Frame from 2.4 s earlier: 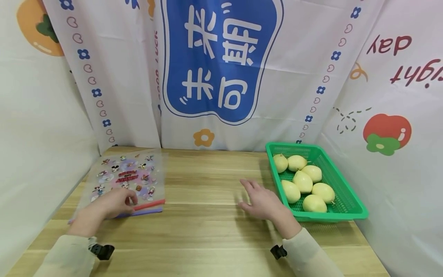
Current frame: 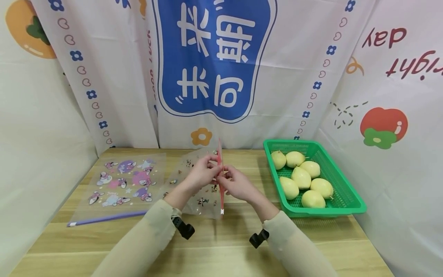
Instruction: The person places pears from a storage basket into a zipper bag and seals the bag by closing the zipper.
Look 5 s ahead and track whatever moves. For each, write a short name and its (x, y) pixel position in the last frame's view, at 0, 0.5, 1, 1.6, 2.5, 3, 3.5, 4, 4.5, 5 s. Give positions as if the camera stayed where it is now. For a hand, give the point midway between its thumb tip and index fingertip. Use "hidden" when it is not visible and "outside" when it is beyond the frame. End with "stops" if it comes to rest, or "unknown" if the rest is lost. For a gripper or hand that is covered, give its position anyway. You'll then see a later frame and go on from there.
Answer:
clear bag with red zipper: (197, 187) (202, 180) (194, 175) (206, 178) stops
yellow pear: (300, 178) (300, 178) (300, 178) (300, 178) (300, 178) (300, 178) (301, 180) (301, 180) (296, 157) (264, 137)
left hand: (216, 164) (196, 156) (187, 154) (204, 151) (206, 146) stops
right hand: (211, 173) (227, 171) (232, 170) (230, 167) (241, 156) (284, 166) (291, 172) (292, 177) (290, 153) (259, 132)

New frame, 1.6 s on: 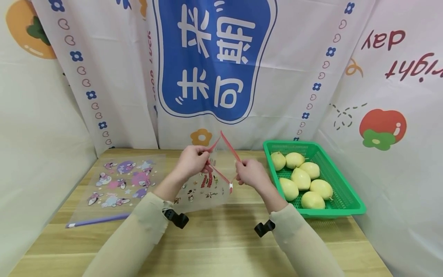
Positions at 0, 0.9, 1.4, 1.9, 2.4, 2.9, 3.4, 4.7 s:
yellow pear: (300, 178) (300, 178) (300, 178) (300, 181) (300, 181) (296, 158) (264, 137) (222, 161)
right hand: (230, 167) (241, 157) (283, 167) (291, 173) (291, 178) (289, 154) (259, 133) (214, 162)

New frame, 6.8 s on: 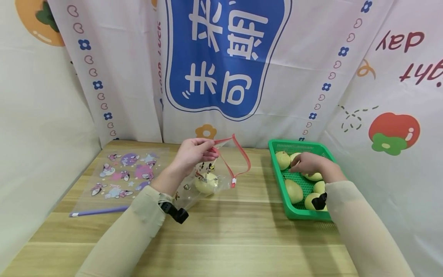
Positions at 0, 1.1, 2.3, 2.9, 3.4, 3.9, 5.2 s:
yellow pear: (206, 183) (206, 183) (207, 183) (206, 183) (207, 183) (205, 184) (197, 190)
yellow pear: (293, 192) (294, 191) (292, 145) (256, 140) (232, 154) (217, 163) (213, 177)
right hand: (284, 169) (283, 188) (288, 141) (252, 138) (225, 153) (215, 162) (241, 150)

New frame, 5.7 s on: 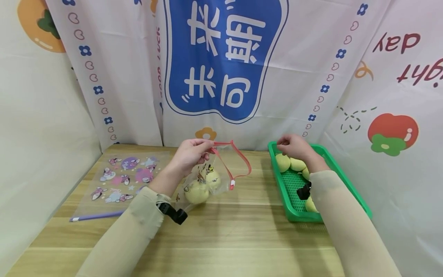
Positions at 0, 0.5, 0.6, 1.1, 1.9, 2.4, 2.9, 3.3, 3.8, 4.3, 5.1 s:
yellow pear: (282, 162) (282, 162) (282, 162) (282, 163) (287, 160) (292, 143) (280, 134) (259, 137) (236, 151) (224, 161) (197, 167)
left hand: (209, 144) (208, 144) (209, 144) (209, 144) (209, 144) (209, 144) (209, 144) (208, 144) (207, 144) (208, 142) (202, 137)
right hand: (271, 146) (275, 152) (274, 153) (272, 161) (278, 157) (285, 139) (272, 131) (252, 134) (230, 149) (216, 161) (210, 156)

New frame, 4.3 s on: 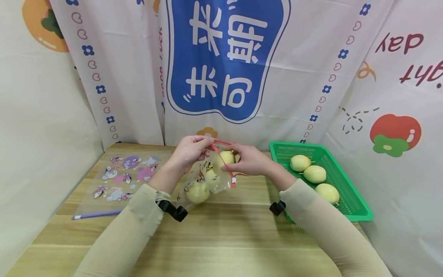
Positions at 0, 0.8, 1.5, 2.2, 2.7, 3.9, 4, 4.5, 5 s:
yellow pear: (213, 179) (209, 176) (206, 174) stops
yellow pear: (224, 161) (199, 166) (197, 167) (193, 167) stops
yellow pear: (315, 174) (315, 174) (315, 174) (315, 174) (309, 173) (310, 168) (310, 166) (304, 149) (289, 132)
left hand: (209, 141) (203, 136) (201, 137) (197, 136) stops
right hand: (217, 160) (211, 156) (255, 139) (301, 153) (305, 165) (305, 167) (306, 165) (302, 147) (287, 131)

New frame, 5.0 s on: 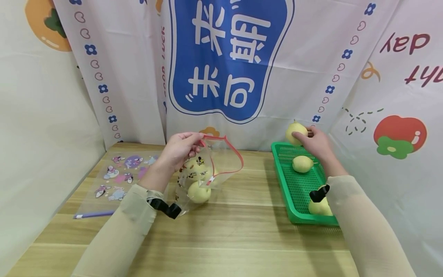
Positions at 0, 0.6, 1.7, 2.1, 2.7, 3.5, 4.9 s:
clear bag with red zipper: (202, 172) (203, 173) (201, 173) (203, 176) (205, 177) (206, 178) (230, 186)
yellow pear: (199, 192) (199, 193) (199, 192) (197, 192) (198, 194) (202, 195) (220, 205)
yellow pear: (205, 174) (205, 174) (205, 175) (209, 175) (211, 175) (210, 175) (238, 183)
yellow pear: (195, 167) (195, 167) (194, 169) (191, 173) (192, 176) (195, 180) (218, 185)
yellow pear: (296, 134) (266, 127) (222, 157) (221, 185) (222, 186) (224, 181) (244, 208)
left hand: (199, 137) (199, 137) (196, 135) (196, 137) (198, 138) (198, 139) (208, 154)
right hand: (290, 132) (260, 123) (213, 156) (217, 153) (221, 169) (226, 168) (245, 155)

